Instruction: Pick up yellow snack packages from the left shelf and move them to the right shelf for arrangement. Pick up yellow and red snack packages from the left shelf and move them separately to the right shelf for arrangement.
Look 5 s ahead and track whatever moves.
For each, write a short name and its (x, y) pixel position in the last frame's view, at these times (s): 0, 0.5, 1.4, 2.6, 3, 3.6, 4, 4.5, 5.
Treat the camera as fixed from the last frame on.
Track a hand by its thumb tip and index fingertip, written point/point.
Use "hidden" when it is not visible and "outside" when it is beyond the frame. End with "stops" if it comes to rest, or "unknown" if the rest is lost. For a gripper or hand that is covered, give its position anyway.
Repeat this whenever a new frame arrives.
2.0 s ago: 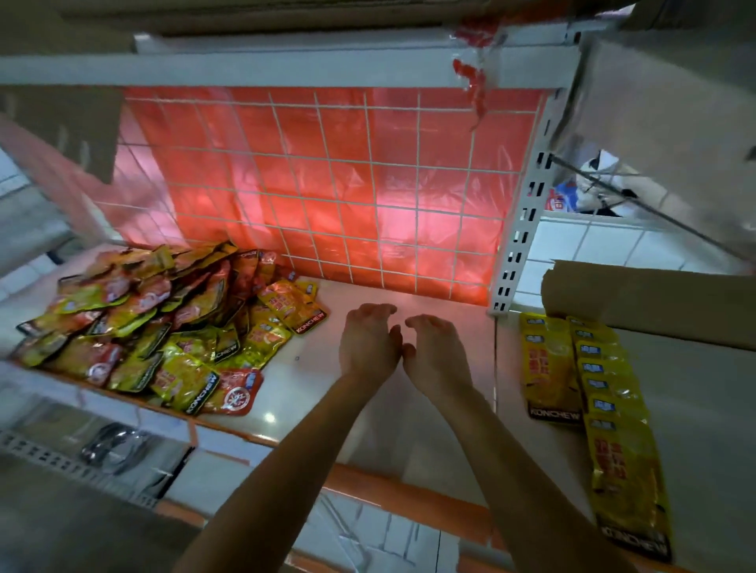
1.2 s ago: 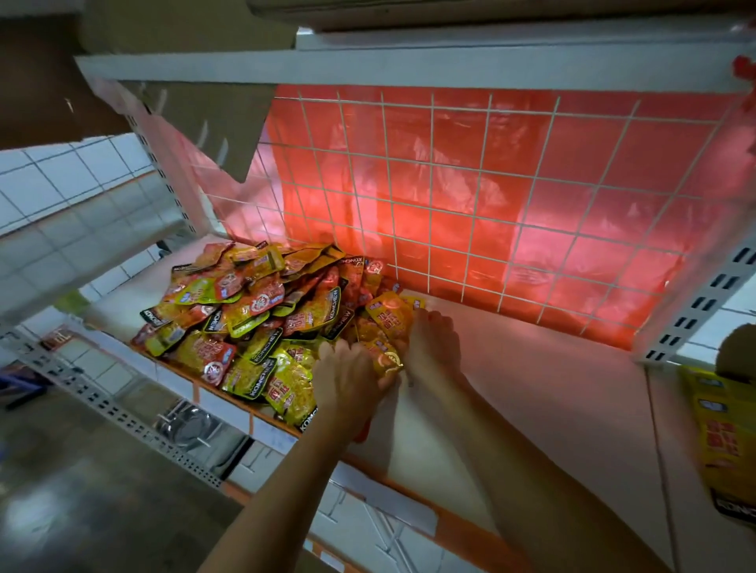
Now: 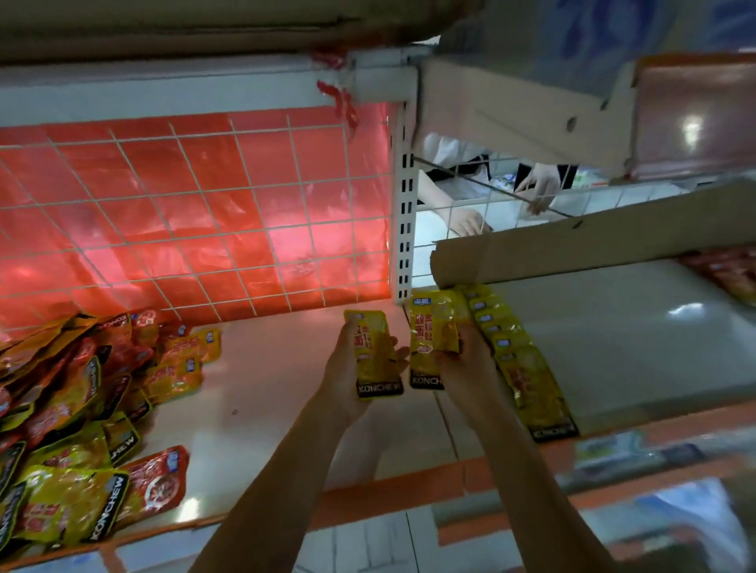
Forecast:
yellow snack packet: (374, 352) (455, 347) (461, 350) (453, 320) (453, 320) (453, 320) (453, 320) hidden hidden
yellow snack packet: (431, 339) (506, 332) (498, 343) (470, 366) (468, 367) (473, 363) stops
yellow snack packet: (71, 506) (71, 506) (71, 506) (71, 506) (71, 506) (71, 506) (71, 506) (81, 471) (170, 434)
red snack packet: (151, 484) (151, 484) (151, 484) (151, 484) (151, 484) (151, 484) (149, 482) (147, 479) (206, 441)
left hand: (363, 317)/(388, 332) (452, 335)/(452, 339) (459, 331)/(434, 322) (462, 347)/(435, 334) (466, 347)/(451, 327) (379, 358)/(363, 337) (222, 434)/(194, 414) (110, 470)/(42, 498) (180, 443)/(116, 434)
right hand: (433, 354)/(431, 334) (515, 341)/(510, 330) (512, 346)/(508, 327) (502, 346)/(495, 325) (485, 345)/(479, 329) (398, 366)/(386, 344) (240, 434)/(233, 405) (131, 506)/(136, 465) (183, 463)/(187, 420)

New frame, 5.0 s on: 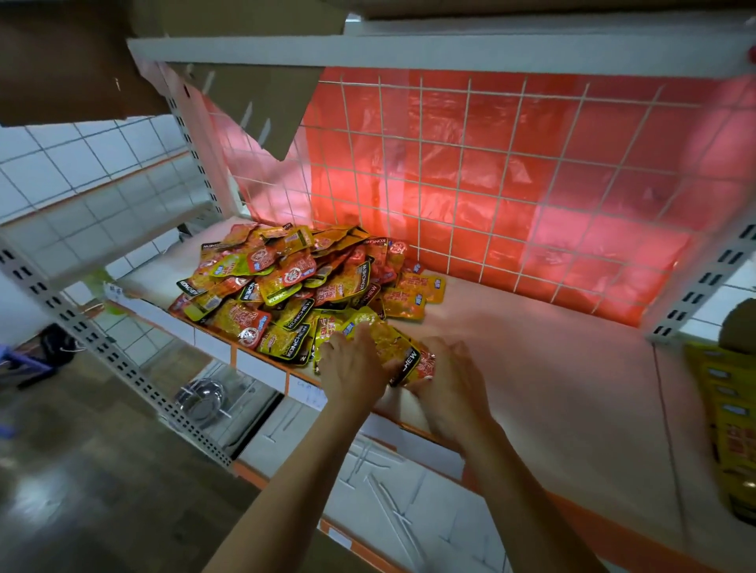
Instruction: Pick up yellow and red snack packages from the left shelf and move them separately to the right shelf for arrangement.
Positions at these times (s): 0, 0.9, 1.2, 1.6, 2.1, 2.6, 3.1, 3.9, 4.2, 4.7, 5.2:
yellow snack packet: (387, 345) (541, 362) (627, 396) (726, 470) (725, 480) (747, 474) (742, 478) stops
red snack packet: (421, 366) (623, 381) outside outside outside outside outside outside outside outside outside
left hand: (401, 357)/(362, 325) (562, 380)/(547, 350) (629, 393)/(621, 372) (751, 473)/(728, 442) outside/(721, 446) outside outside outside outside outside outside
right hand: (404, 373)/(415, 343) (618, 386)/(631, 371) outside outside outside outside outside outside outside outside outside

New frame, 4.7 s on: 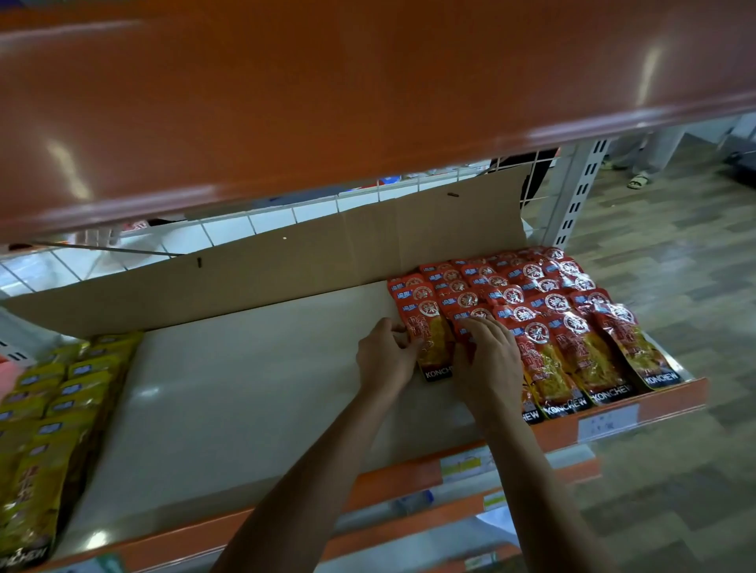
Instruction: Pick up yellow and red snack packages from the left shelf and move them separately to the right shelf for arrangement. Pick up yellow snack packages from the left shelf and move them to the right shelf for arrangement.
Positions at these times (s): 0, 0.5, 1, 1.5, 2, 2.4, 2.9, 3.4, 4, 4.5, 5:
yellow snack packet: outside outside outside outside outside outside outside outside outside (25, 445) (57, 432)
left hand: (421, 334)/(403, 326) (360, 351)/(352, 333) (77, 482)/(78, 463) outside outside outside outside outside outside outside outside
right hand: (463, 343)/(462, 317) (385, 368)/(383, 335) (112, 499)/(113, 460) outside outside outside outside outside outside (29, 452)/(31, 455) (70, 447)/(52, 449)

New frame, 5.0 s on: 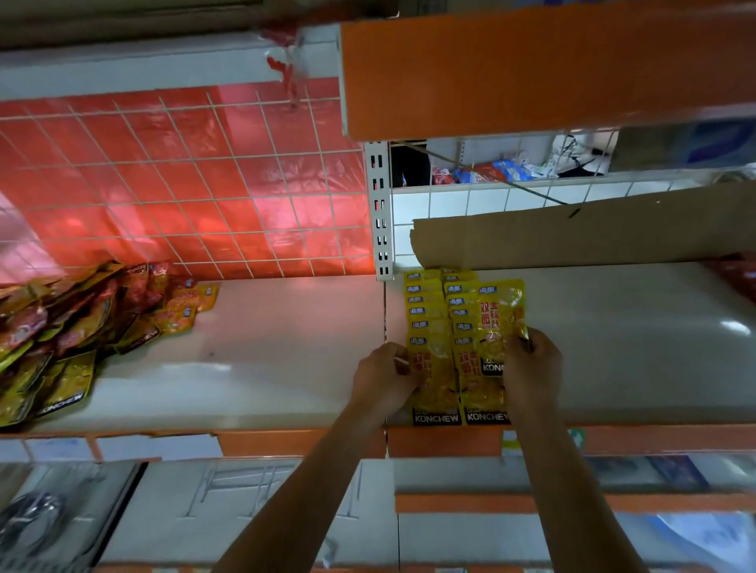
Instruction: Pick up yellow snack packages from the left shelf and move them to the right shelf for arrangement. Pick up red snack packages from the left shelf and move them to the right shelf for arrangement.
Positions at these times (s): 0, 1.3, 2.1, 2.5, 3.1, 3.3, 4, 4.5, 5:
yellow snack packet: (502, 327) (381, 303) (392, 302) (386, 303) stops
red snack packet: hidden hidden hidden (11, 339) (11, 339) (11, 339) (19, 317) (48, 297) (146, 312)
red snack packet: hidden hidden hidden (88, 321) (88, 321) (90, 322) (97, 327) (135, 331) (203, 320)
left hand: (422, 370)/(412, 356) (379, 309)/(361, 279) (390, 306)/(381, 298) (376, 308)/(362, 295) (176, 315)/(164, 309) (93, 315)/(94, 314) (58, 314)/(21, 323) (99, 328)/(68, 319) (178, 318)/(147, 305)
right hand: (513, 341)/(498, 340) (423, 321)/(425, 302) (428, 319)/(427, 302) (396, 321)/(391, 305) (209, 330)/(215, 311) (138, 322)/(152, 310) (98, 320)/(119, 307) (151, 317)/(150, 293) (209, 335)/(222, 311)

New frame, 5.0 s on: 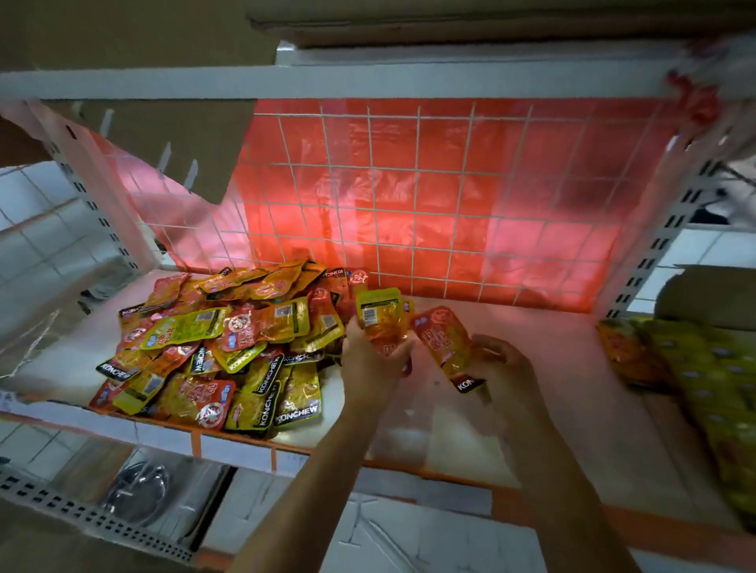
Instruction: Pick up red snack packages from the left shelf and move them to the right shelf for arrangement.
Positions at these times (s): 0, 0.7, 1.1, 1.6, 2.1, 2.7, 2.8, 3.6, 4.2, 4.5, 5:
red snack packet: (384, 328) outside outside outside outside outside outside outside outside stops
red snack packet: (449, 347) outside outside outside outside outside outside outside outside outside outside
left hand: (418, 340)/(375, 319) outside outside outside outside outside outside outside outside outside outside
right hand: (459, 366)/(467, 340) outside outside outside outside outside outside outside outside outside outside

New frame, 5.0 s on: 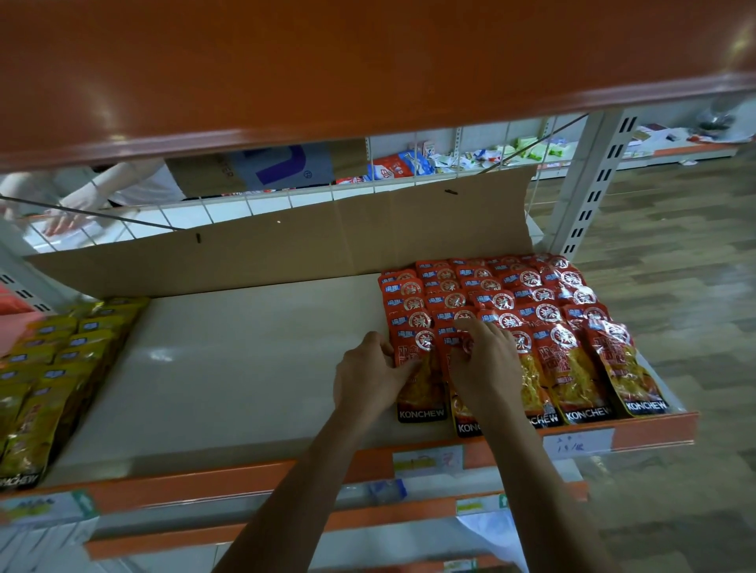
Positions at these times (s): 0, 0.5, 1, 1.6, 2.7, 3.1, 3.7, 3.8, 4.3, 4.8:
left hand: (422, 355)/(390, 346) (384, 348)/(370, 339) (171, 408)/(161, 387) outside outside outside outside outside outside outside
right hand: (457, 343)/(459, 313) (408, 354)/(408, 327) (208, 424)/(202, 394) outside outside outside outside outside outside outside

